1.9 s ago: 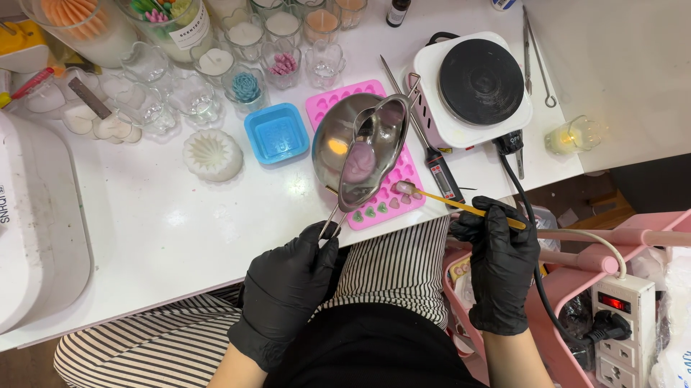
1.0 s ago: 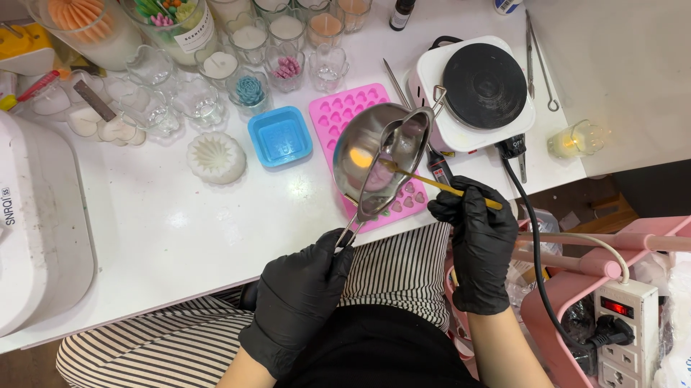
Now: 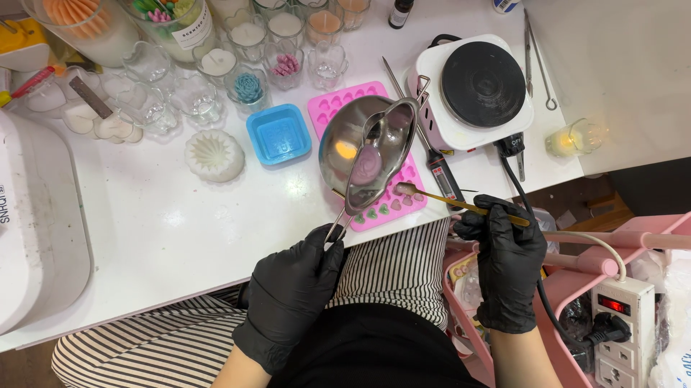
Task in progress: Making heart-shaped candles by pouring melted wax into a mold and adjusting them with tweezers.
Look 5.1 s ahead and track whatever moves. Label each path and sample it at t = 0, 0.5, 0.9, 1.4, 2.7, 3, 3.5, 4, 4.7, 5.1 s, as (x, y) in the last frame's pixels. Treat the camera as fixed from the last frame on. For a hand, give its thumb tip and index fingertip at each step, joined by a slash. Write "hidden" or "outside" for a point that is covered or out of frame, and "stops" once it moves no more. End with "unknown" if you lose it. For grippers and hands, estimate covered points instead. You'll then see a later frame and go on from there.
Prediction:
stainless steel melting pot: (366, 150) (371, 155) (377, 157) (365, 152) (376, 161) (370, 158) (362, 155) (363, 157) (367, 159) (357, 161)
long gold spoon: (461, 205) (466, 197) (437, 186) (452, 200) (439, 192) (450, 194) (471, 208) (470, 208) (425, 189) (441, 199)
left hand: (338, 250)/(333, 227) (340, 253)/(335, 231) (341, 257)/(340, 233) (338, 254)/(330, 229) (341, 263)/(339, 239) (338, 258)/(334, 235) (335, 257)/(327, 233) (334, 259)/(327, 233) (332, 263)/(329, 238) (329, 263)/(324, 242)
right hand: (496, 211)/(485, 201) (507, 202)/(490, 194) (468, 188)/(451, 180) (492, 204)/(475, 195) (470, 193)/(453, 185) (492, 199)/(475, 191) (505, 217)/(494, 205) (498, 217)/(490, 205) (460, 190)/(444, 182) (481, 203)/(465, 194)

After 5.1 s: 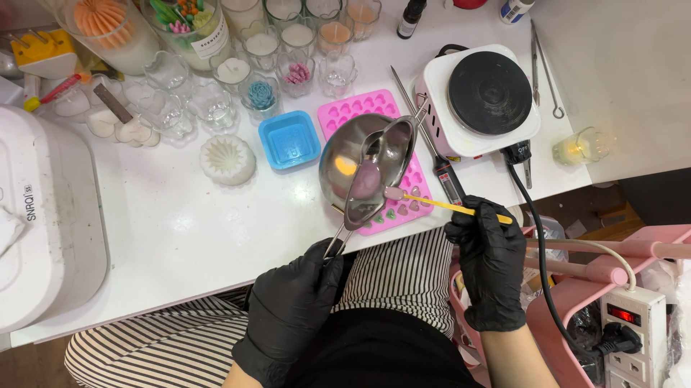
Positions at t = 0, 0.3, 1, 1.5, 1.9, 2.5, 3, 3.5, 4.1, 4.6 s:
long gold spoon: (447, 206) (457, 214) (447, 196) (432, 198) (453, 208) (453, 209) (430, 197) (456, 210) (456, 217) (436, 192)
right hand: (487, 211)/(471, 202) (492, 220)/(478, 210) (488, 201)/(470, 193) (472, 200)/(455, 193) (489, 212)/(475, 204) (490, 214)/(475, 204) (458, 196)/(443, 189) (492, 213)/(475, 203) (486, 221)/(473, 210) (463, 201)/(454, 188)

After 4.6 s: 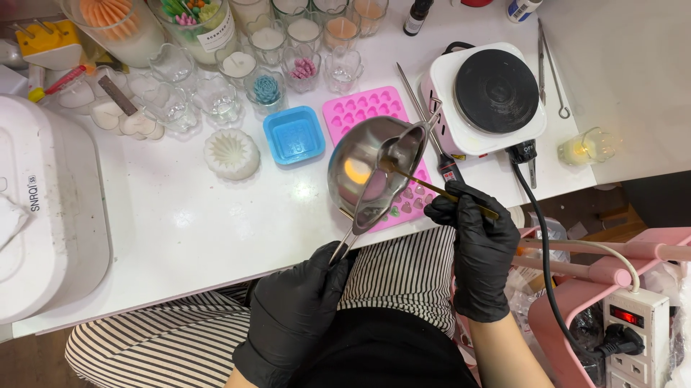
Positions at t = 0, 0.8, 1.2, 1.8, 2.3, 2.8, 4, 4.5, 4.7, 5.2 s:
stainless steel melting pot: (377, 170) (357, 166) (348, 164) (358, 168) (371, 172) (350, 165) (368, 171) (357, 171) (349, 168) (346, 167)
long gold spoon: (439, 191) (444, 205) (447, 213) (435, 191) (423, 200) (445, 209) (427, 193) (430, 201) (442, 206) (447, 208)
left hand: (342, 270)/(336, 247) (334, 270)/(323, 248) (331, 277)/(316, 242) (334, 271)/(324, 249) (339, 270)/(335, 251) (334, 272)/(318, 244) (336, 270)/(329, 249) (328, 271)/(322, 245) (330, 271)/(319, 250) (330, 272)/(316, 247)
right hand: (466, 200)/(457, 187) (482, 207)/(466, 200) (478, 220)/(468, 206) (475, 198)/(461, 187) (457, 201)/(442, 193) (482, 212)/(469, 203) (456, 194)/(444, 186) (471, 201)/(455, 194) (482, 208)/(468, 200) (481, 213)/(469, 204)

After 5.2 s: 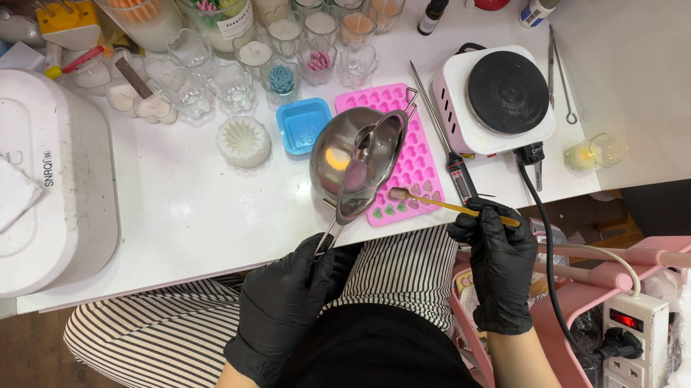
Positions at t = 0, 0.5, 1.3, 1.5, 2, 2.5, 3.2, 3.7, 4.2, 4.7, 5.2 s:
long gold spoon: (453, 207) (446, 206) (428, 185) (419, 193) (439, 203) (445, 216) (432, 186) (423, 196) (443, 206) (445, 210) (431, 186)
left hand: (338, 263)/(325, 238) (336, 270)/(319, 239) (328, 270)/(322, 244) (332, 271)/(325, 243) (326, 269)/(318, 243) (326, 270)/(316, 237) (329, 268)/(323, 245) (332, 267)/(327, 243) (330, 271)/(316, 240) (331, 271)/(316, 241) (326, 267)/(319, 243)
right hand: (487, 213)/(475, 204) (482, 209)/(468, 201) (457, 192)/(447, 181) (448, 193)/(434, 186) (479, 205)/(464, 197) (473, 227)/(470, 213) (465, 195)/(454, 183) (456, 195)/(440, 189) (479, 208)/(464, 202) (474, 219)/(467, 207) (468, 195)/(456, 183)

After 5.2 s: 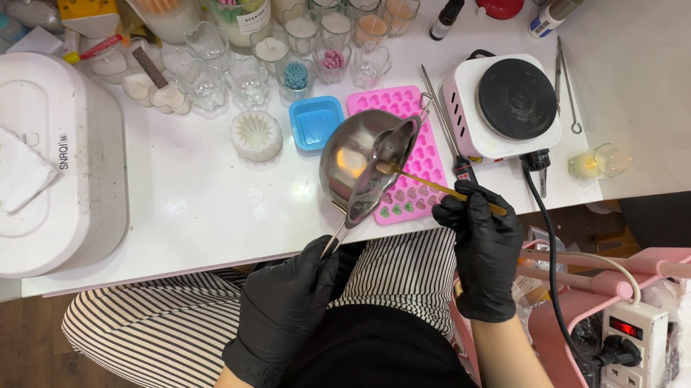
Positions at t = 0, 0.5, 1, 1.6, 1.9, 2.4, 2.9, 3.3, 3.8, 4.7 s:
stainless steel melting pot: (368, 164) (376, 167) (355, 157) (352, 156) (351, 157) (362, 153) (530, 70) (556, 44) (590, 47) (590, 47)
long gold spoon: (441, 189) (423, 200) (453, 209) (453, 224) (452, 220) (476, 178) (675, 101) (615, 88) (594, 85) (594, 85)
small scalloped glass cup: (331, 60) (331, 60) (331, 60) (331, 60) (331, 60) (331, 60) (331, 60) (331, 60) (335, 52) (341, 38)
pink wax flower pieces: (333, 59) (333, 59) (333, 59) (333, 59) (333, 59) (333, 59) (333, 59) (333, 59) (335, 54) (337, 46)
left hand: (336, 264)/(329, 240) (341, 264)/(335, 241) (331, 266)/(319, 236) (328, 269)/(316, 233) (327, 264)/(319, 236) (330, 252)/(341, 254) (469, 164)/(475, 183) (508, 132)/(511, 146) (397, 80)/(388, 32) (351, 68)/(326, 38)
right hand: (478, 199)/(466, 187) (453, 199)/(439, 193) (492, 215)/(479, 205) (478, 247)/(482, 226) (475, 232)/(473, 219) (527, 188)/(510, 176) outside (667, 90)/(648, 83) (592, 155)/(618, 139) (516, 175)/(530, 167)

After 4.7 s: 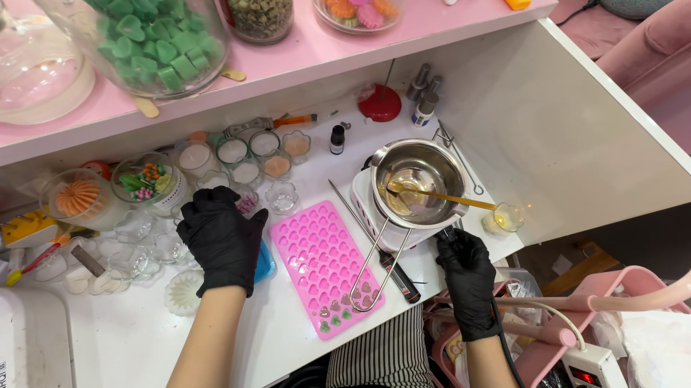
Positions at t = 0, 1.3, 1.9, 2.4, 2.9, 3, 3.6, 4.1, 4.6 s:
small scalloped glass cup: (244, 200) (406, 189) (409, 185) (277, 187) (253, 202) stops
pink wax flower pieces: (245, 204) (407, 195) (408, 201) (416, 186) stops
left hand: (264, 213)/(235, 199) (411, 167)/(405, 166) (431, 160)/(421, 173) (307, 190)/(301, 189) (265, 221)/(256, 213) (264, 220)/(256, 212) (263, 232)/(254, 215) (257, 328)/(252, 317) (352, 380)/(345, 338)
right hand: (444, 249)/(454, 235) (444, 243)/(448, 237) (442, 242)/(449, 235) (447, 236)/(450, 230) (454, 250)/(483, 236) (446, 258)/(460, 247) (473, 264)/(474, 251) (471, 230)/(483, 233) (499, 368)/(487, 341)

